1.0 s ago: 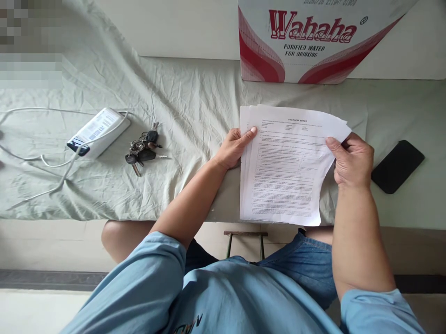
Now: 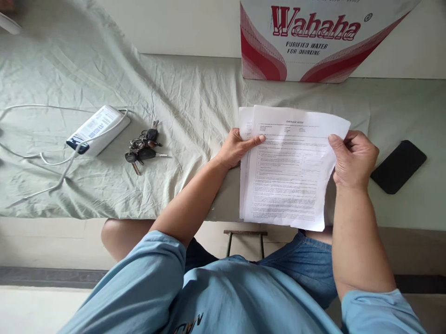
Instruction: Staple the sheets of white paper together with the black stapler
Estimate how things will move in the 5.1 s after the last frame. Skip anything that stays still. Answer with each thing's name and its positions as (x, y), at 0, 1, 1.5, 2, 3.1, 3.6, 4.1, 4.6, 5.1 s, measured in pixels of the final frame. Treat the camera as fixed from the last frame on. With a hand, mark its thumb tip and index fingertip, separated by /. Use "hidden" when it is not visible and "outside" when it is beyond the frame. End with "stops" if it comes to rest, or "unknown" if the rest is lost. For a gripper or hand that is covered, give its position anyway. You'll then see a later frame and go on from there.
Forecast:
stack of white printed paper sheets: (289, 168) (309, 118) (305, 122) (293, 131) (293, 204) (296, 199) (297, 198) (292, 213) (294, 186)
black stapler: (281, 130) (281, 130) (281, 130) (281, 130) (281, 130) (281, 130) (280, 131) (281, 118) (281, 118)
left hand: (265, 137)/(263, 135) (239, 131)/(236, 121) (243, 142)/(241, 128) (240, 129)/(237, 135) (259, 159)/(260, 165) (266, 143)/(275, 132) (263, 147)/(283, 145) (267, 141)/(274, 137) unknown
right hand: (326, 134)/(334, 139) (320, 158)/(340, 126) (316, 162)/(330, 146) (323, 155)/(322, 149) unknown

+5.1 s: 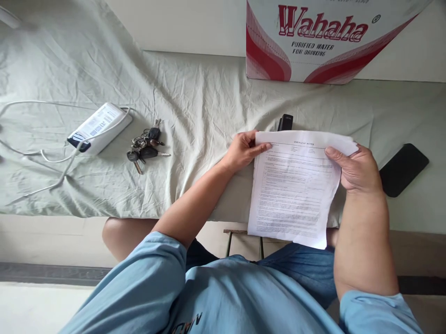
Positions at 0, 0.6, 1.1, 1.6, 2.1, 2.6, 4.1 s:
stack of white printed paper sheets: (296, 187) (295, 175) (300, 173) (285, 145) (324, 88) (316, 141) (292, 206)
right hand: (320, 149)/(327, 145) (325, 142)/(331, 146) (337, 138)/(341, 147) (324, 149)/(324, 140) (367, 145)/(374, 136) (332, 155)/(350, 133) (306, 161)/(312, 163)

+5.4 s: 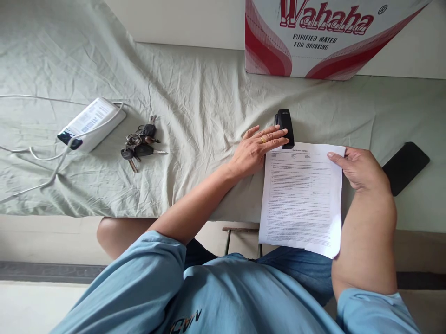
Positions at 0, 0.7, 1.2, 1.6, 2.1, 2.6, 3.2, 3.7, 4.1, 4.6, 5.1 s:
stack of white printed paper sheets: (302, 198) (302, 197) (300, 197) (300, 197) (296, 196) (294, 201) (297, 192) (286, 187) (288, 177) (298, 182) (295, 180)
black stapler: (284, 129) (284, 129) (284, 129) (285, 129) (282, 129) (278, 119) (272, 102) stops
left hand: (261, 147)/(288, 141) (280, 147)/(286, 148) (281, 145)/(284, 149) (273, 148)/(286, 145) (287, 124)/(275, 119) unknown
right hand: (325, 155)/(325, 154) (325, 155)/(323, 154) (319, 154)/(322, 154) (315, 152)/(322, 153) (310, 152)/(315, 154) (309, 154)/(314, 159) (315, 141)/(320, 148) (312, 139)/(317, 144) (318, 148)/(325, 144) (331, 149)/(334, 151) (330, 150)/(335, 154)

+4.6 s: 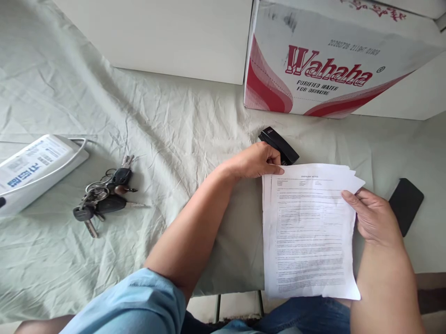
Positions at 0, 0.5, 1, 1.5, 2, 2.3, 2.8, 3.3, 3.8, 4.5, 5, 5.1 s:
stack of white printed paper sheets: (310, 230) (308, 230) (339, 182) (373, 157) (368, 185) (339, 178) (308, 228) (310, 228) (312, 225) stops
black stapler: (279, 146) (279, 146) (279, 146) (279, 146) (279, 146) (279, 146) (279, 146) (281, 149) (281, 157) stops
left hand: (281, 175)/(272, 173) (308, 172)/(270, 170) (300, 149)/(277, 156) (300, 166)/(288, 157) (291, 175)/(272, 170) (299, 169)/(279, 168) (286, 195)/(268, 193) (285, 141)/(285, 137) (292, 161)/(293, 162) (275, 172)/(296, 160) (282, 167)/(296, 166) (284, 165)/(297, 167)
right hand: (340, 190)/(338, 188) (338, 191)/(340, 191) (392, 205)/(371, 183) (400, 213)/outside (383, 202)/(397, 175) (366, 204)/(370, 191) (334, 202)/(331, 193) (331, 195)/(327, 197) (328, 197)/(329, 195) (331, 196)/(333, 198) stops

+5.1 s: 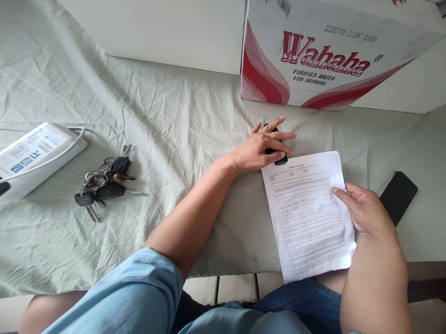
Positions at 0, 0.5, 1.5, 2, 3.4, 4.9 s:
stack of white printed paper sheets: (308, 216) (309, 215) (313, 194) (306, 190) (301, 191) (350, 155)
left hand: (279, 156)/(292, 159) (277, 160)/(290, 162) (297, 150)/(266, 149) unknown
right hand: (328, 187)/(329, 189) (328, 185)/(329, 187) (346, 178)/(348, 176) (346, 171)/(348, 173) (347, 167)/(356, 167) unknown

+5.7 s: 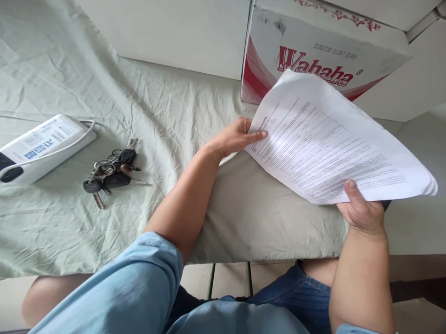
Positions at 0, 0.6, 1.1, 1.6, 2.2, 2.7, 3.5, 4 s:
stack of white printed paper sheets: (331, 144) (286, 210) (291, 218) (292, 216) (293, 215) (306, 231) (296, 190) (294, 188)
left hand: (272, 137)/(266, 137) (274, 173)/(260, 174) (267, 161)/(265, 162) (276, 147)/(280, 139) (270, 155)/(281, 147) (276, 135)/(275, 131) (289, 141)/(259, 139) (289, 142)/(267, 143)
right hand: (342, 181)/(346, 162) (337, 192)/(328, 169) (314, 174)/(315, 181) (312, 173)/(318, 181) (316, 171)/(316, 173) (336, 194)/(338, 192) (334, 170)/(336, 168) (330, 166)/(336, 167)

